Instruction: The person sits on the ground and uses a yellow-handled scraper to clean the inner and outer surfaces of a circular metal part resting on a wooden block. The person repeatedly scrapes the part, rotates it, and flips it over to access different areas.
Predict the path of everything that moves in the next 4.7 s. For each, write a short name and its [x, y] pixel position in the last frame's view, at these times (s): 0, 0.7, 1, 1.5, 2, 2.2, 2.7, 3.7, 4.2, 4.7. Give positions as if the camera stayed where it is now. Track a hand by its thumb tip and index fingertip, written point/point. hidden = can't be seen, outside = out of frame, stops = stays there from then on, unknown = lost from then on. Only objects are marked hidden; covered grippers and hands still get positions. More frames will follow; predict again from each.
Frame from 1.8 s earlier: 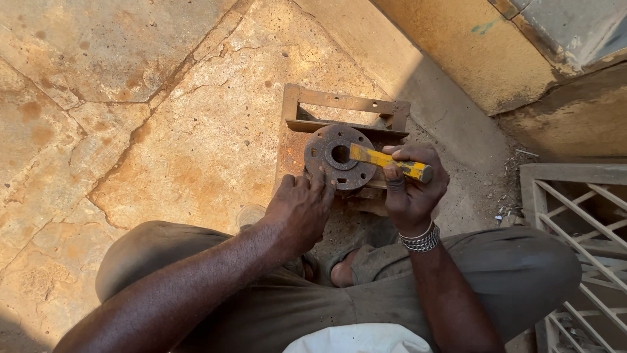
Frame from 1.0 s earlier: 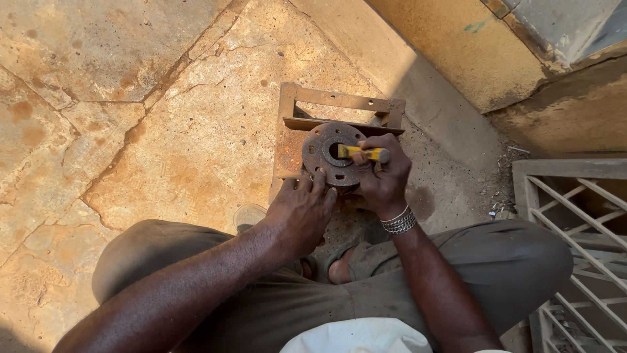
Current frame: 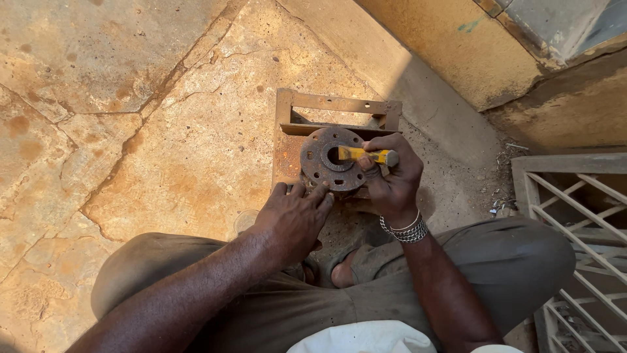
yellow metal scraper: [366, 155] [382, 159] [375, 154] [358, 160] [360, 158] [411, 151] [381, 155] [364, 159] [383, 157] [407, 151]
right hand: [358, 153]/[368, 147] [383, 164]/[392, 150] [382, 151]/[386, 141] [343, 161]/[356, 150] [359, 159]/[375, 139] [394, 153]/[424, 139] [377, 158]/[396, 144] [361, 156]/[376, 137] [380, 156]/[404, 143] [392, 158]/[419, 149]

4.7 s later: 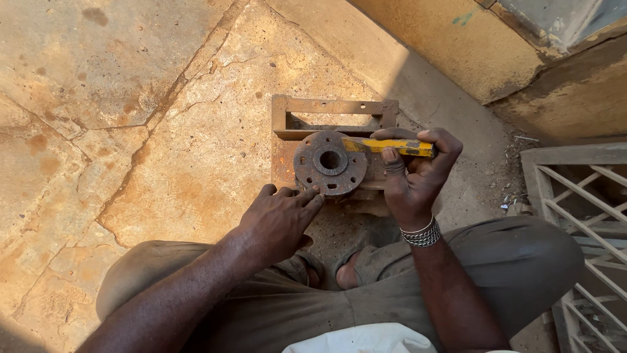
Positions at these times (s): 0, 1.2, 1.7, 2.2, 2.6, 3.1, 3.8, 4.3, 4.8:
yellow metal scraper: [389, 147] [386, 149] [389, 147] [348, 153] [349, 159] [341, 160] [347, 154] [343, 164] [425, 151]
rusty circular metal flanged part: [330, 163] [333, 167] [333, 161] [328, 163] [330, 163] [329, 163] [331, 162] [335, 165] [341, 172]
left hand: [309, 249]/[319, 197] [313, 250]/[322, 196] [313, 249]/[324, 194] [312, 249]/[320, 196] [315, 248]/[322, 196] [317, 244]/[321, 197] [312, 237]/[323, 199] [303, 213]/[310, 171] [314, 173]/[300, 157]
right hand: [375, 155]/[400, 144] [383, 149]/[407, 139] [372, 151]/[397, 140] [349, 148]/[366, 127] [351, 155]/[369, 137] [336, 163]/[350, 146] [349, 154]/[363, 139] [343, 171]/[356, 162] [432, 119]/[436, 106]

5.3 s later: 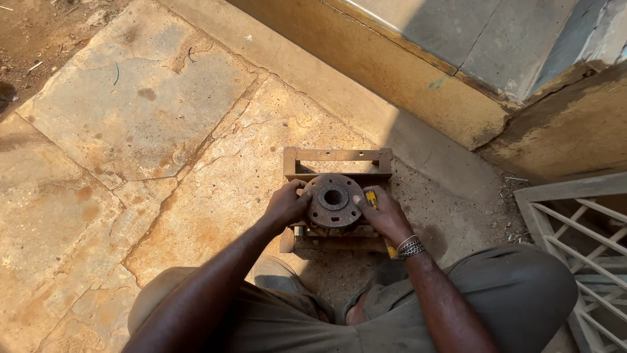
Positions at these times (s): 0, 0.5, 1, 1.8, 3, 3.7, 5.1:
yellow metal scraper: [373, 204] [381, 182] [382, 178] [378, 175] [361, 185] [348, 185] [339, 186]
rusty circular metal flanged part: [334, 201] [338, 182] [335, 187] [340, 181] [337, 181] stops
left hand: [311, 194]/[309, 190] [315, 183]/[315, 176] [312, 191]/[317, 201] [321, 191]/[314, 185] [324, 196]/[308, 172] [326, 198]/[308, 175] [326, 198]/[308, 166]
right hand: [356, 201]/[365, 194] [366, 177]/[366, 169] [369, 177]/[371, 170] [364, 173]/[364, 170] [366, 190]/[381, 181] [350, 191]/[362, 178] [343, 186]/[352, 178]

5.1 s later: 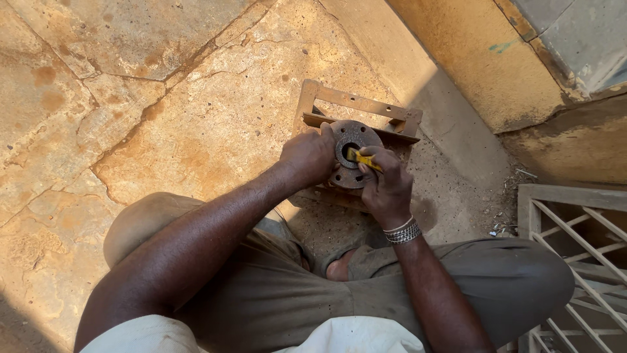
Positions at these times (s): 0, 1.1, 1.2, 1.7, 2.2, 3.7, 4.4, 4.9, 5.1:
yellow metal scraper: [365, 160] [400, 159] [369, 157] [368, 159] [383, 161] [359, 154] [415, 157] [401, 166] [382, 158]
right hand: [368, 160]/[385, 154] [384, 159]/[411, 158] [366, 158]/[384, 151] [363, 160]/[376, 152] [380, 160]/[398, 157] [364, 154]/[377, 137] [403, 161]/[431, 156] [387, 167]/[419, 163] [368, 159]/[394, 155]

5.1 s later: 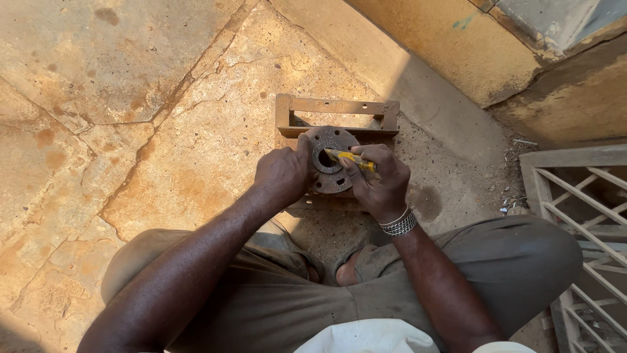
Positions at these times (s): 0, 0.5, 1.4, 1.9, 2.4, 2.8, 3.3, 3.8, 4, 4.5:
yellow metal scraper: [351, 158] [338, 166] [339, 164] [350, 164] [364, 155] [358, 159] [372, 148] [374, 179] [373, 174] [377, 165]
left hand: [318, 176]/[298, 136] [318, 170]/[299, 150] [321, 171]/[299, 149] [321, 171]/[299, 148] [319, 174]/[298, 151] [319, 173]/[299, 153] [314, 169]/[298, 131] [311, 145]/[300, 145] [312, 142]/[306, 128] [319, 155]/[304, 143]
right hand: [339, 161]/[360, 153] [335, 170]/[343, 160] [340, 166]/[350, 161] [349, 168]/[363, 164] [361, 161]/[376, 159] [357, 167]/[374, 164] [373, 147]/[392, 134] [359, 161]/[362, 150] [355, 162]/[360, 148] [361, 151]/[365, 134]

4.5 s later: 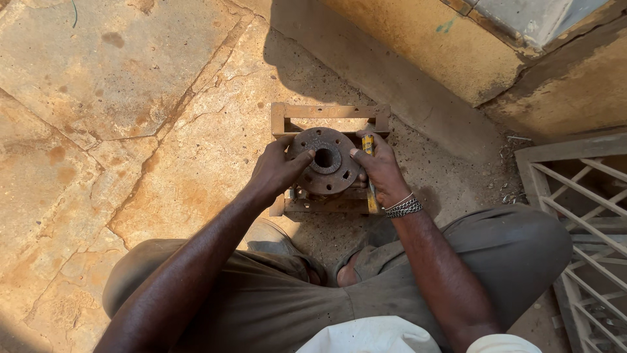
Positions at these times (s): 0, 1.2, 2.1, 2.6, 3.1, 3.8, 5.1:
yellow metal scraper: [369, 165] [375, 149] [355, 167] [333, 162] [339, 159] [402, 138] [377, 161]
left hand: [312, 156]/[299, 147] [312, 176]/[290, 155] [302, 195]/[299, 158] [314, 198]/[300, 153] [317, 200]/[300, 152] [307, 171]/[290, 142] [301, 141]/[305, 150]
right hand: [353, 152]/[357, 136] [371, 156]/[388, 143] [339, 177]/[356, 167] [329, 170]/[342, 160] [332, 163]/[346, 153] [383, 139]/[386, 141] [362, 148]/[357, 135]

